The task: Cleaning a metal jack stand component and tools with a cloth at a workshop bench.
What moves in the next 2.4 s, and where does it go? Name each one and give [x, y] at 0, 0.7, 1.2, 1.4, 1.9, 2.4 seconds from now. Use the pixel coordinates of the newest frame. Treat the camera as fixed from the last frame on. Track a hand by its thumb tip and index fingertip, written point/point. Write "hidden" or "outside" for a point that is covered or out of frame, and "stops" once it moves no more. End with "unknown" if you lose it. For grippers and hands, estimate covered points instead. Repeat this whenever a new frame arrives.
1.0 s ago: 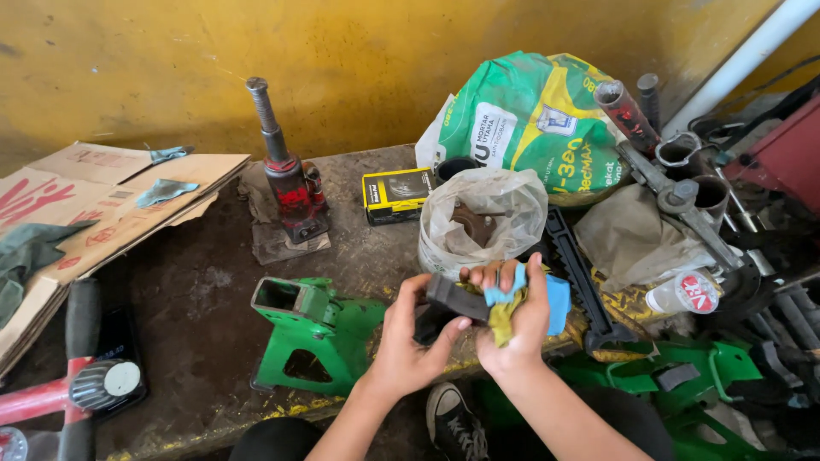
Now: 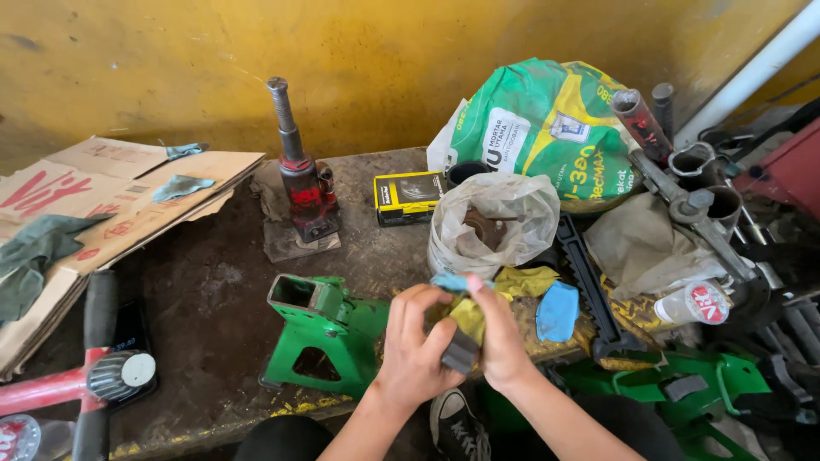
dark metal jack stand ratchet bar: [459, 350] [456, 339] [454, 342] [445, 333] [443, 330] [413, 315]
crumpled yellow and blue cloth: [464, 307] [487, 289] [449, 304] [422, 302] [464, 307] hidden
left hand: [465, 347]/[453, 322] [481, 342]/[455, 304] [475, 358]/[446, 303] [469, 347]/[444, 297] [470, 327]/[449, 295] [446, 306]/[420, 269]
right hand: [477, 281]/[449, 283] [493, 275]/[491, 255] [466, 323]/[455, 304] [432, 333]/[437, 307] [463, 321]/[461, 298] [434, 311]/[415, 320]

